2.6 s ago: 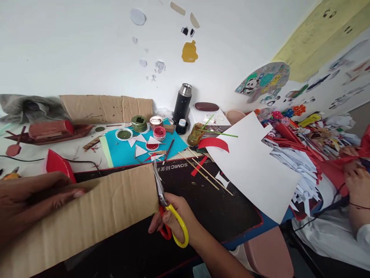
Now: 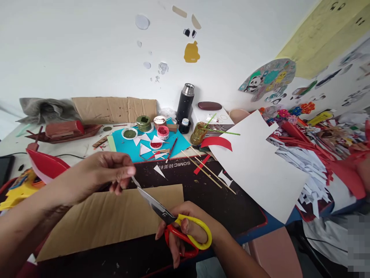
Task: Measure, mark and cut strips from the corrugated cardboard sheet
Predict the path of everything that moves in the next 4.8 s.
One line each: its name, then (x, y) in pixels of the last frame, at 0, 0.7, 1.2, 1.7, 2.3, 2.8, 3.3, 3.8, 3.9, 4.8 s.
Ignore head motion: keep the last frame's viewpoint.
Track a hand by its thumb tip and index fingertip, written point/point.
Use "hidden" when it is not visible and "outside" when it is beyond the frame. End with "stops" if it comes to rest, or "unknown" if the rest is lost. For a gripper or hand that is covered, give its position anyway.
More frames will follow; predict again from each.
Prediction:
scissors with red and yellow handles: (173, 222) (197, 190) (200, 183) stops
left hand: (141, 174)/(123, 181) (133, 162)/(138, 147) unknown
right hand: (183, 221)/(157, 243) (191, 193)/(195, 185) (204, 184)/(200, 178) (177, 199)/(174, 199) (166, 206)/(163, 207) (162, 209)/(159, 210) (162, 212)/(158, 215) (160, 215)/(156, 219) (159, 217)/(155, 222) (155, 219)/(152, 226)

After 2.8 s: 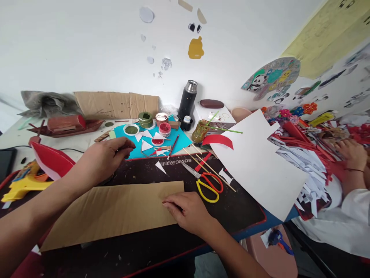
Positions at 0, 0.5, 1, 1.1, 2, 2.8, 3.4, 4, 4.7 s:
flat corrugated cardboard sheet: (119, 212) (119, 212) (119, 212) (119, 212) (119, 212) (119, 212) (124, 216) (99, 229) (115, 178)
left hand: (131, 149)/(132, 150) (138, 154)/(128, 160) (130, 144)/(133, 145) (130, 146)/(133, 148) (131, 143)/(131, 145) (128, 142)/(126, 144) (143, 199)/(145, 186) (144, 175)/(133, 181) (117, 152)/(124, 151)
right hand: (164, 204)/(160, 205) (163, 207)/(160, 210) (161, 210)/(157, 214) (160, 212)/(156, 216) (156, 214)/(153, 221) (150, 219)/(149, 229) (154, 216)/(152, 225) (184, 193)/(175, 201) (154, 179)/(158, 187)

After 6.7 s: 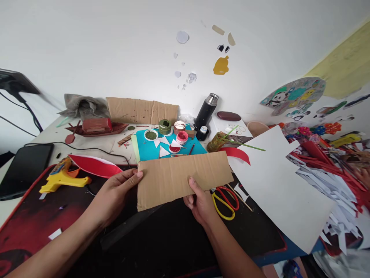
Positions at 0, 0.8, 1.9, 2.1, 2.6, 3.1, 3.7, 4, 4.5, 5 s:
flat corrugated cardboard sheet: (184, 178) (184, 178) (201, 180) (201, 186) (199, 201) (216, 199) (211, 202) (199, 202) (165, 209) (165, 209)
clear plastic ruler: (133, 224) (133, 224) (133, 224) (134, 225) (107, 216) (114, 195) (118, 182) (112, 190) (101, 203) (125, 190)
left hand: (147, 172)/(147, 176) (151, 176)/(156, 175) (142, 221)/(143, 205) (136, 218)/(138, 213) (117, 209)/(123, 205) (150, 187)/(146, 192) (146, 176)/(147, 180) unknown
right hand: (189, 176)/(189, 188) (189, 178)/(188, 194) (198, 180)/(197, 191) (195, 187)/(196, 203) (192, 205)/(198, 229) (206, 206)/(212, 229) (201, 209)/(206, 231) (192, 206)/(196, 228) (164, 250)/(159, 258) (164, 210)/(161, 212)

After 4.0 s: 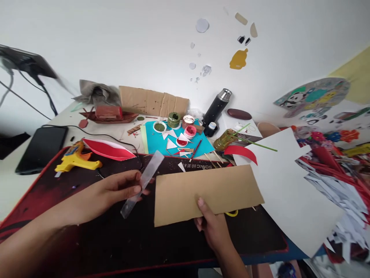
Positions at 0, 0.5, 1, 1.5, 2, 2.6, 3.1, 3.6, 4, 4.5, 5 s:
flat corrugated cardboard sheet: (207, 195) (174, 197) (174, 197) (174, 197) (174, 197) (174, 197) (172, 189) stops
clear plastic ruler: (145, 168) (136, 183) (145, 176) (157, 190) (159, 200) (158, 211) (160, 201) (164, 196) stops
red pencil: (196, 150) (196, 150) (196, 150) (196, 150) (196, 150) (196, 144) (209, 144) (190, 162) (189, 170) (191, 176) (210, 178)
right hand: (198, 199)/(200, 220) (171, 235)/(164, 243) (171, 199)/(167, 201) (186, 179)/(182, 181) (190, 158)/(190, 155) (194, 157)/(191, 156) (207, 159)/(205, 160) (191, 177)/(184, 177) (188, 181)/(187, 180) (194, 178)/(191, 180) (194, 176)/(188, 179)

